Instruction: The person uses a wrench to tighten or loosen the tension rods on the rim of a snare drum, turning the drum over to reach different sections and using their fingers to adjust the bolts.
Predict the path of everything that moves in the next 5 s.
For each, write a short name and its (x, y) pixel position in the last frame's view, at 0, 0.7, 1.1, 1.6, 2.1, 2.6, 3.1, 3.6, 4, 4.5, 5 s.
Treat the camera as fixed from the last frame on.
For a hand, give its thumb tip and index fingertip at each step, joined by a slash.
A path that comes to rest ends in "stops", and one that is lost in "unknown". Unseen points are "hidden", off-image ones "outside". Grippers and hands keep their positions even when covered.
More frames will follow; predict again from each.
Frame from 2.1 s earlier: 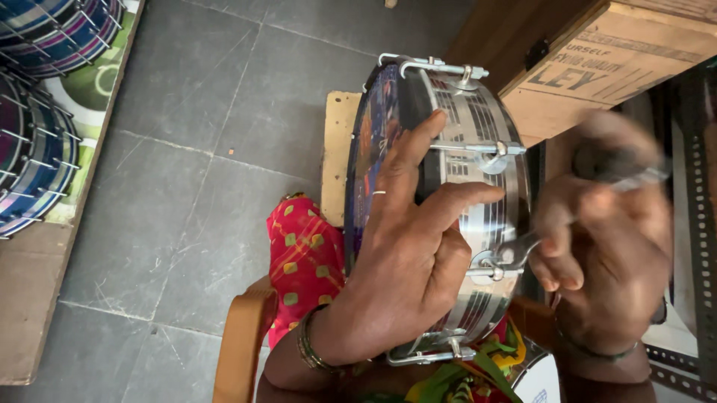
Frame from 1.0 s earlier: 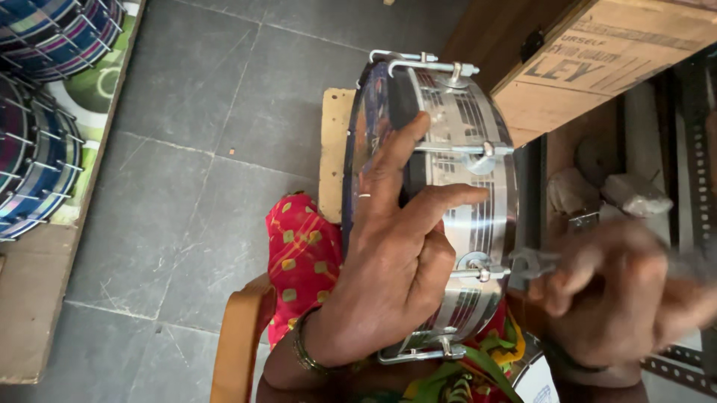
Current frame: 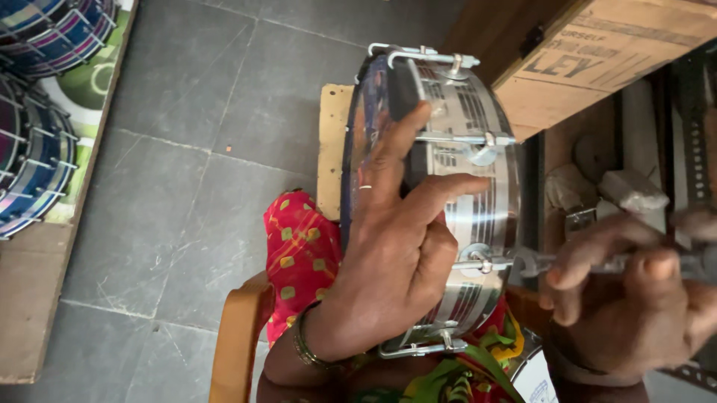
chrome snare drum with blue printed head: (432, 201) (436, 195) (433, 195) (438, 190) (435, 195) (440, 191) (434, 190) (442, 185) (439, 187) (439, 180) (434, 208)
steel open-ended wrench: (616, 264) (600, 279) (600, 231) (573, 292) (605, 250) (602, 256) (600, 273) (601, 223) (604, 288) (598, 264) (617, 232)
left hand: (437, 222)/(469, 194) (451, 222)/(488, 181) (440, 219)/(476, 187) (447, 224)/(489, 184) (444, 218)/(480, 184) (450, 231)/(491, 191) (441, 221)/(481, 181) (449, 222)/(492, 183) (441, 215)/(480, 175) (449, 217)/(488, 176) (443, 217)/(478, 185)
right hand: (655, 257)/(671, 213) (622, 256)/(575, 238) (621, 205)/(595, 195) (585, 310)/(563, 314) (606, 216)/(607, 192) (596, 234)/(607, 212) (582, 283)/(580, 262) (595, 199)/(595, 178) (641, 296)/(602, 283) (637, 270)/(609, 284) (629, 204)/(666, 160)

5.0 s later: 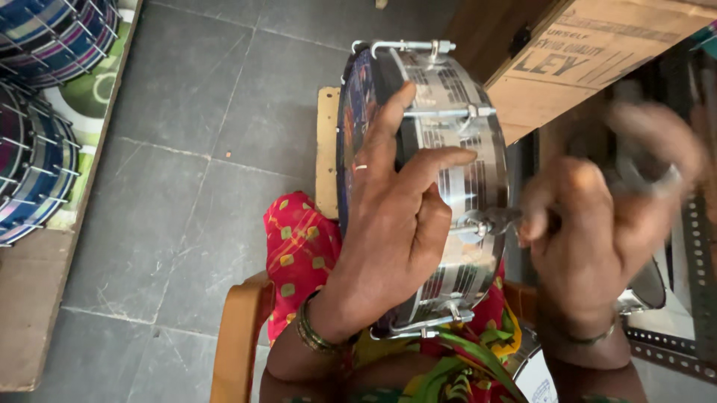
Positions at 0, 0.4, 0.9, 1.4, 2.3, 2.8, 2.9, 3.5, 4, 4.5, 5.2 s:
chrome snare drum with blue printed head: (423, 188) (424, 181) (426, 166) (419, 173) (423, 157) (421, 165) (428, 176) (441, 225) (403, 232) (416, 216) (417, 181)
steel open-ended wrench: (583, 201) (559, 282) (572, 215) (584, 246) (551, 266) (563, 172) (574, 180) (639, 201) (469, 194) (485, 186) (497, 154)
left hand: (432, 197)/(462, 166) (437, 197)/(466, 163) (442, 194)/(467, 158) (445, 202)/(467, 163) (440, 220)/(465, 180) (443, 217)/(464, 172) (445, 226)/(467, 174) (429, 323)/(414, 219) (370, 224)/(348, 178) (383, 229)/(355, 168) (388, 187)/(366, 83)
right hand: (590, 175)/(620, 137) (586, 325)/(536, 291) (603, 198)/(604, 214) (579, 256)/(587, 255) (532, 275)/(541, 259) (555, 158)/(550, 141) (586, 155)/(596, 118) (631, 184)/(648, 163) (458, 192)/(450, 180) (478, 181)/(469, 171) (487, 146)/(480, 139)

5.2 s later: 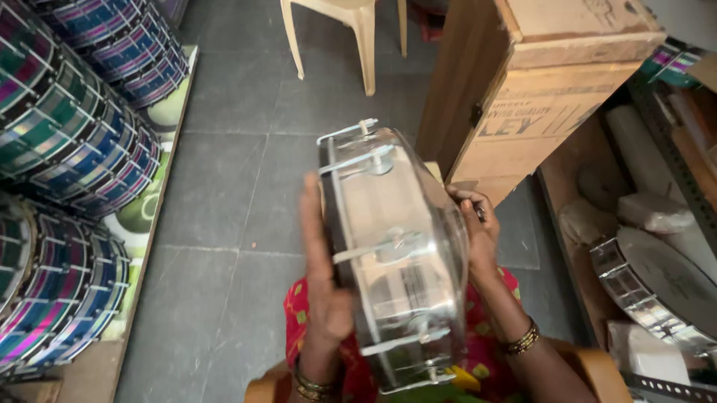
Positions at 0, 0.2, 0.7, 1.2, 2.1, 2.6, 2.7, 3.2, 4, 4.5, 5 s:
chrome snare drum with blue printed head: (392, 255) (403, 261) (438, 264) (440, 234) (435, 228) (423, 227) stops
steel open-ended wrench: (476, 208) (488, 209) (628, 271) (564, 296) (535, 299) (562, 276) (537, 252) (521, 234) (562, 310) (489, 239) (570, 335)
left hand: (336, 283)/(310, 201) (387, 279)/(377, 222) (430, 234)/(420, 170) (474, 170)/(415, 118) (456, 139)/(410, 119) (432, 136)/(398, 116) (434, 139)/(399, 114) (439, 142)/(397, 105) (429, 140)/(395, 105) (435, 144)/(399, 103) (436, 139)/(405, 108)
right hand: (464, 203)/(458, 197) (475, 201)/(473, 195) (652, 257)/(657, 204) (582, 280)/(588, 248) (528, 286)/(518, 262) (579, 296)/(564, 236) (556, 240)/(555, 190) (519, 204)/(515, 169) (566, 326)/(621, 276) (492, 210)/(481, 179) (565, 349)/(529, 298)

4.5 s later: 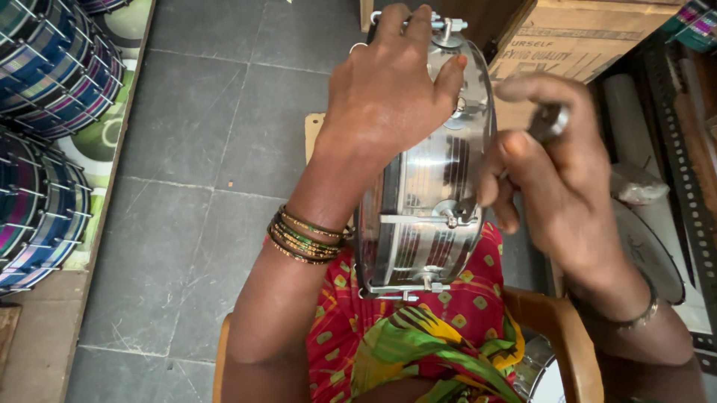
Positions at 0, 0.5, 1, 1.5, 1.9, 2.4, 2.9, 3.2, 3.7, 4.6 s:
chrome snare drum with blue printed head: (426, 162) (425, 160) (428, 162) (428, 159) (441, 141) (434, 150) (428, 150) (423, 154) (416, 152) (414, 151)
steel open-ended wrench: (510, 168) (590, 268) (524, 159) (544, 208) (524, 237) (524, 162) (541, 252) (527, 184) (536, 247) (510, 279)
left hand: (455, 64)/(419, 12) (457, 58)/(424, 19) (465, 64)/(432, 13) (465, 56)/(439, 16) (471, 158)/(447, 85) (439, 217)/(414, 140) (434, 235)/(383, 150) (434, 233)/(378, 147) (428, 238)/(371, 156) (428, 234)/(377, 159)
right hand: (520, 132)/(511, 97) (583, 282)/(546, 231) (539, 113)/(525, 77) (554, 205)/(580, 150) (557, 247)/(491, 228) (544, 123)/(541, 84) (530, 235)/(514, 233) (542, 158)/(570, 90) (547, 253)/(536, 206) (514, 318)/(482, 301)

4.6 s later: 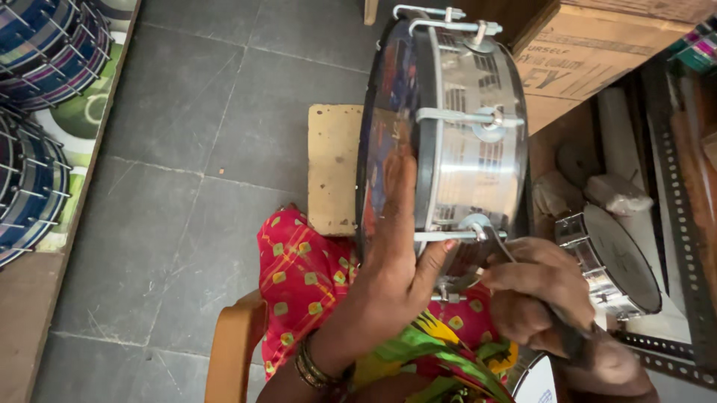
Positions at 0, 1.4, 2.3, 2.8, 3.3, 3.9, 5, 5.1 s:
chrome snare drum with blue printed head: (443, 152) (454, 201) (432, 203) (429, 206) (438, 206) stops
steel open-ended wrench: (536, 291) (586, 360) (563, 165) (555, 165) (553, 173) (533, 164) (554, 194) (562, 222)
left hand: (451, 240)/(403, 158) (446, 237)/(393, 160) (438, 265)/(386, 190) (439, 272)/(387, 198) (444, 268)/(393, 193) (440, 270)/(390, 194) (434, 262)/(382, 187) (432, 258)/(379, 184)
right hand: (541, 332)/(503, 311) (558, 285)/(555, 297) (554, 133)/(558, 65) (541, 132)/(550, 53) (542, 161)/(511, 171) (538, 143)/(510, 156) (547, 198)/(513, 205) (549, 221)/(515, 221)

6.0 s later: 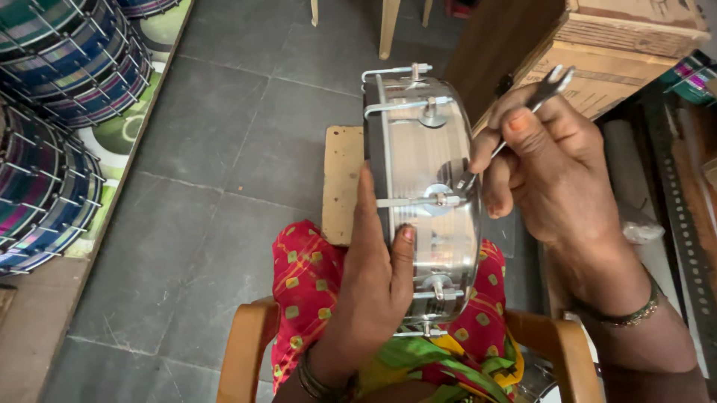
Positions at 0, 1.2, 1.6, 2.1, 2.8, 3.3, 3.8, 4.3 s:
steel open-ended wrench: (513, 128) (557, 259) (501, 143) (479, 262) (500, 154) (580, 226) (509, 156) (498, 264)
left hand: (408, 229)/(363, 169) (412, 225)/(368, 165) (415, 231)/(371, 167) (412, 223)/(366, 161) (415, 237)/(373, 174) (409, 235)/(366, 172) (418, 239)/(379, 179) (411, 235)/(368, 173)
right hand: (522, 111)/(500, 124) (559, 254)/(516, 247) (512, 114)/(490, 131) (468, 258)/(469, 255) (507, 139)/(493, 164) (589, 240)/(538, 235) (522, 136)/(501, 157) (508, 257)/(480, 237)

